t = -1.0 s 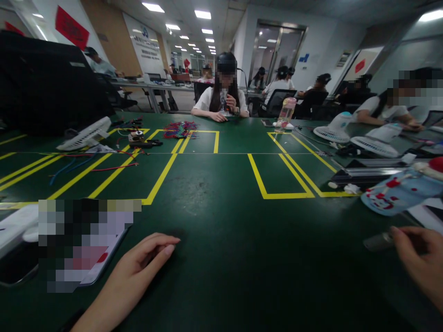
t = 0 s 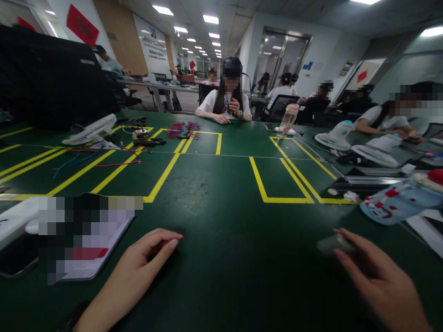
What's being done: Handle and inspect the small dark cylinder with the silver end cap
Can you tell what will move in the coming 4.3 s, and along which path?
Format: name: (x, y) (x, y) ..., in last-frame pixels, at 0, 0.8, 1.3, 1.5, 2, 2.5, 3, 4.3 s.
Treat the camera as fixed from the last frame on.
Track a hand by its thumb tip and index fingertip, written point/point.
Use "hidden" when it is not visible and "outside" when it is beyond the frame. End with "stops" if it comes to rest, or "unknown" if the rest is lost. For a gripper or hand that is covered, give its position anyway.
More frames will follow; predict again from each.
small dark cylinder with silver end cap: (332, 245) (240, 259) (241, 258) (242, 258) (240, 253) (244, 252) (244, 253) (335, 227)
left hand: (178, 244)/(183, 237) (237, 255)/(246, 255) (239, 254)/(246, 252) (232, 249)/(240, 248) (217, 295)/(209, 299) (218, 285)/(218, 266) (217, 265)/(217, 263) (209, 257)/(220, 245)
right hand: (336, 261)/(339, 234) (238, 275)/(234, 248) (241, 273)/(234, 249) (240, 272)/(234, 246) (241, 272)/(235, 245) (243, 269)/(237, 244) (244, 269)/(237, 245) (333, 234)/(341, 217)

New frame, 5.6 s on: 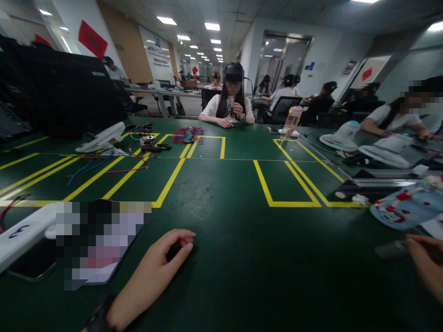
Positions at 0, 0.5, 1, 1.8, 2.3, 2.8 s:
small dark cylinder with silver end cap: (392, 250) (375, 244) (366, 241) (250, 257) (324, 237) (412, 252)
tiny dark metal nut: hidden hidden hidden (240, 249) (233, 261) (233, 261)
left hand: (191, 243)/(195, 235) (191, 244)/(194, 235) (191, 246)/(195, 237) (236, 249)/(244, 251) (224, 255)/(232, 244) (193, 245)/(200, 239)

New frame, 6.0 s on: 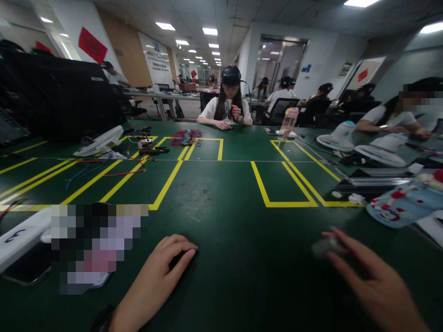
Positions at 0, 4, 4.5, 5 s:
small dark cylinder with silver end cap: (327, 247) (374, 248) hidden hidden
left hand: (194, 253)/(199, 250) (198, 255)/(206, 250) stops

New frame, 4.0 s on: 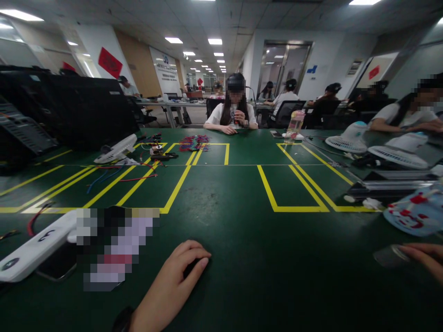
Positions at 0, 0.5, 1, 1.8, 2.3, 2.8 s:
small dark cylinder with silver end cap: (390, 256) hidden hidden (255, 268) (316, 250) (417, 258)
tiny dark metal nut: hidden hidden hidden (239, 256) (238, 268) (238, 268)
left hand: (207, 258)/(214, 254) (206, 259)/(215, 255) (207, 260)/(216, 256) (236, 259)/(245, 260) (214, 259)/(226, 249) (203, 258)/(212, 250)

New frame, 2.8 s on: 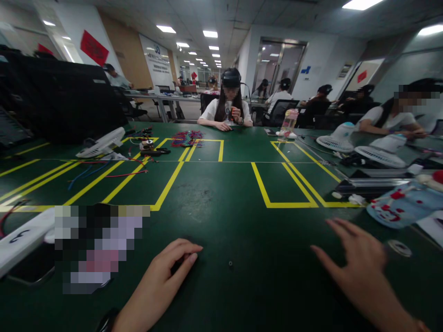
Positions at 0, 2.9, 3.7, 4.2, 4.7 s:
small dark cylinder with silver end cap: (395, 249) (312, 247) (248, 261) (351, 243) (387, 254)
left hand: (195, 256)/(204, 247) (197, 262)/(207, 257) (230, 256)/(235, 259) (212, 253)/(219, 246) (192, 248)/(196, 246)
right hand: (317, 253)/(327, 225) (307, 267)/(302, 241) (248, 279)/(241, 252) (346, 249)/(354, 232) (246, 281)/(237, 251)

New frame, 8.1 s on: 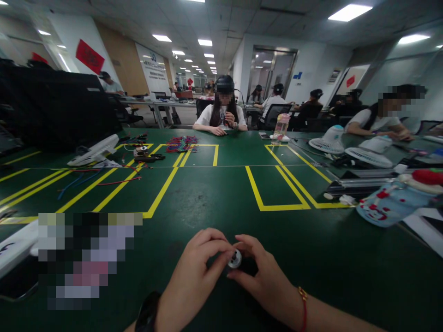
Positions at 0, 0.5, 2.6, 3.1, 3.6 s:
small dark cylinder with silver end cap: (235, 258) (239, 260) (363, 245) (334, 244) (311, 243)
left hand: (230, 252)/(238, 258) (225, 259)/(231, 258) (180, 256)/(186, 249) (180, 257)/(187, 250) (182, 257)/(187, 253)
right hand: (232, 276)/(235, 239) (240, 278)/(235, 251) unknown

